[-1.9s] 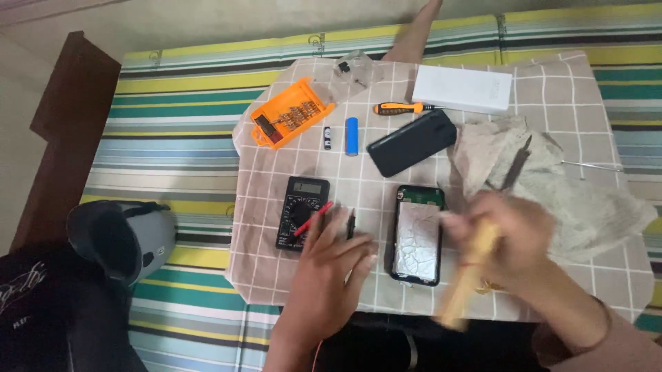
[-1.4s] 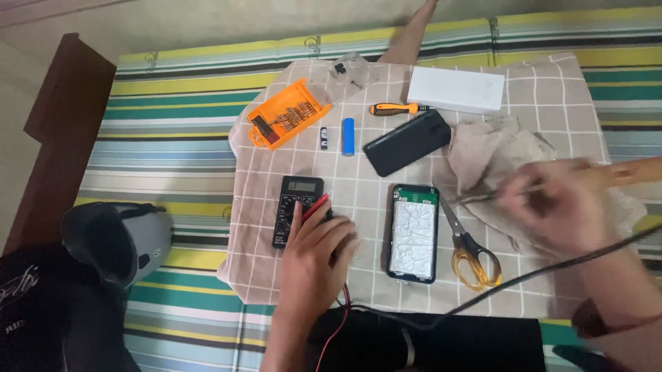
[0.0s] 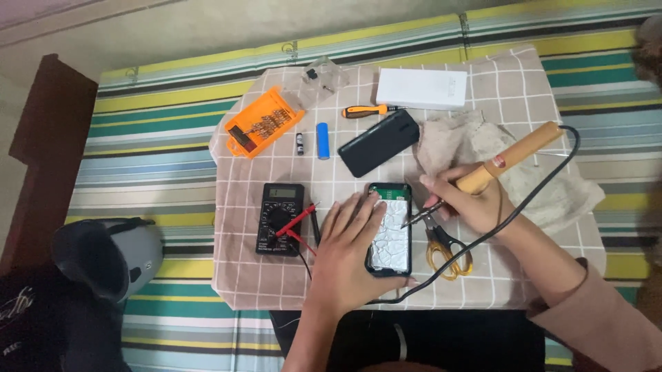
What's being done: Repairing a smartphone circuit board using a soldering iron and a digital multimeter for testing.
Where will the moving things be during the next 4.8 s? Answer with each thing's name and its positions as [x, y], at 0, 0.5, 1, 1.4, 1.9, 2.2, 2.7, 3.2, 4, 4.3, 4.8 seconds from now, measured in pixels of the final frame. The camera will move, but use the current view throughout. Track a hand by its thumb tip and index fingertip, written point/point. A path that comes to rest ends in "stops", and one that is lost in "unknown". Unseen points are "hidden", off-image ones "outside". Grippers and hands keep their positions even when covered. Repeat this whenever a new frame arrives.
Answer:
wooden-handled soldering iron: [486, 174] [485, 176] [473, 191] [462, 175] [496, 164] [492, 173] [488, 161] stops
opened phone with green circuit board and silver battery: [389, 229] [389, 229] [389, 229] [389, 229] [391, 226] [393, 220] [391, 218] stops
left hand: [410, 282]/[383, 205] [407, 282]/[396, 213] [409, 277]/[379, 200] [410, 275]/[385, 200] [417, 269]/[365, 184] [422, 267]/[362, 181] [412, 255]/[376, 178] [418, 255]/[373, 182] [419, 251]/[374, 183] [418, 248]/[392, 193] [419, 247]/[394, 198]
right hand: [428, 182]/[429, 205] [426, 185]/[431, 210] [406, 204]/[422, 217] [403, 184]/[425, 207] [443, 158]/[434, 180] [436, 167]/[434, 191] [431, 161]/[432, 184] [429, 156]/[429, 181] stops

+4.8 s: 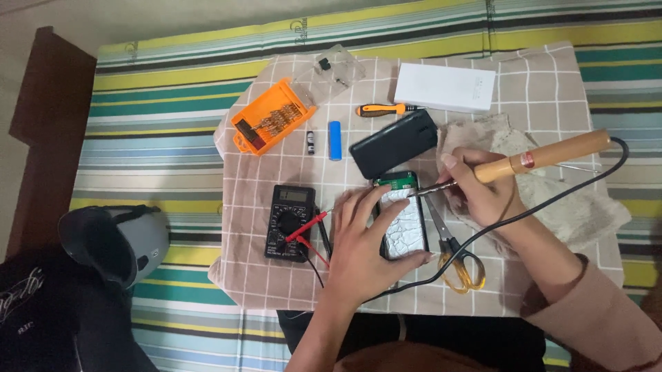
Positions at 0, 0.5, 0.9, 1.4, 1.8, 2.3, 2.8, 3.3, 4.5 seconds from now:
wooden-handled soldering iron: [507, 166] [504, 168] [495, 168] [492, 168] [491, 166] [490, 164] [489, 163] [490, 163] [484, 162]
left hand: [429, 255]/[407, 205] [429, 258]/[396, 194] [426, 257]/[391, 192] [425, 254]/[412, 210] [423, 259]/[410, 218] [422, 260]/[409, 222] [422, 258]/[410, 219] stops
right hand: [449, 160]/[445, 183] [446, 161]/[443, 183] [439, 171]/[439, 194] [435, 170]/[437, 195] [435, 168]/[435, 194] [435, 168]/[436, 191] [434, 168]/[434, 193] [433, 168]/[435, 192] [433, 169]/[435, 187]

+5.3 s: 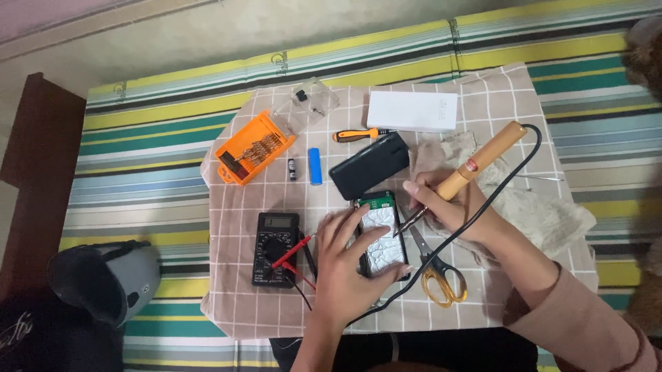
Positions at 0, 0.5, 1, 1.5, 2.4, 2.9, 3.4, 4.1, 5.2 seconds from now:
left hand: [406, 270]/[389, 234] [404, 265]/[388, 234] [402, 259]/[389, 232] [402, 256]/[389, 230] [398, 259]/[384, 233] [397, 258]/[381, 233] [261, 239]/[216, 214] [360, 266]/[345, 244] [401, 272]/[384, 231]
right hand: [410, 188]/[416, 210] [410, 187]/[416, 209] [410, 187]/[416, 209] [412, 187]/[418, 208] [422, 182]/[422, 197] [423, 183]/[422, 197] [416, 180]/[418, 193] [421, 182]/[421, 194] [412, 193]/[420, 213]

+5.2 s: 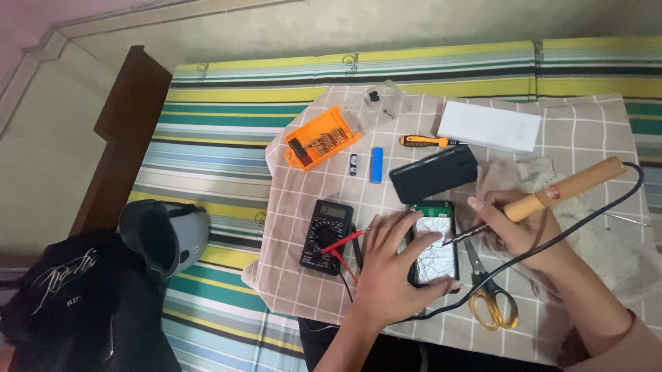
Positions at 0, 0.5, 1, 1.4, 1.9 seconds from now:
wooden-handled soldering iron: [534, 203] [543, 208] [551, 210] [545, 208] [549, 204]
right hand: [475, 206]/[479, 228] [486, 200]/[476, 224] [492, 196]/[483, 219] [486, 197]/[479, 222] [491, 190]/[478, 213]

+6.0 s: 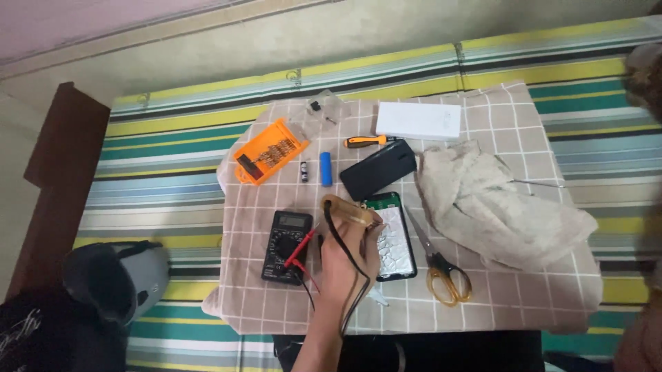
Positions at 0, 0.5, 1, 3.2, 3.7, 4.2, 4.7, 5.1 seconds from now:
wooden-handled soldering iron: [357, 215] [358, 225] [405, 243] [464, 265] [464, 264] [465, 264] [465, 261] [471, 261]
left hand: [382, 226]/[381, 226] [374, 235]/[376, 225] [376, 245]/[380, 228] [388, 241]/[389, 228] stops

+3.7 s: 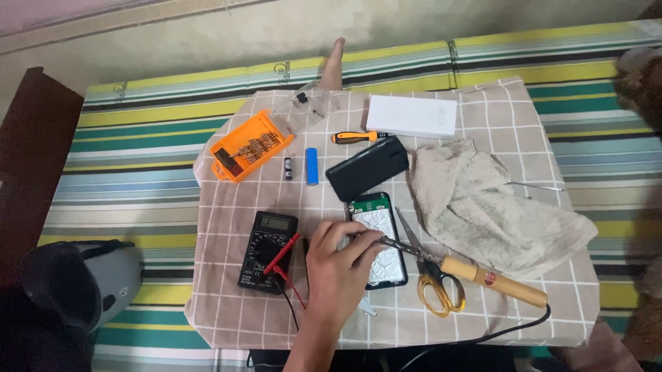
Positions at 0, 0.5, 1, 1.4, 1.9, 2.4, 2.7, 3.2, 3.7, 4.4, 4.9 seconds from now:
wooden-handled soldering iron: [460, 269] [461, 268] [461, 265] [468, 265] [470, 276] [487, 203] [489, 202] [484, 202] [486, 200] [477, 194] [475, 168]
left hand: [381, 246]/[382, 233] [382, 246]/[381, 233] [379, 247]/[380, 238] [382, 247]/[379, 238] [384, 250]/[383, 241] [379, 242]/[371, 226] [376, 242]/[370, 227] [374, 242]/[370, 230] [376, 236]/[372, 222] [387, 259]/[375, 228] [378, 265]/[380, 203]

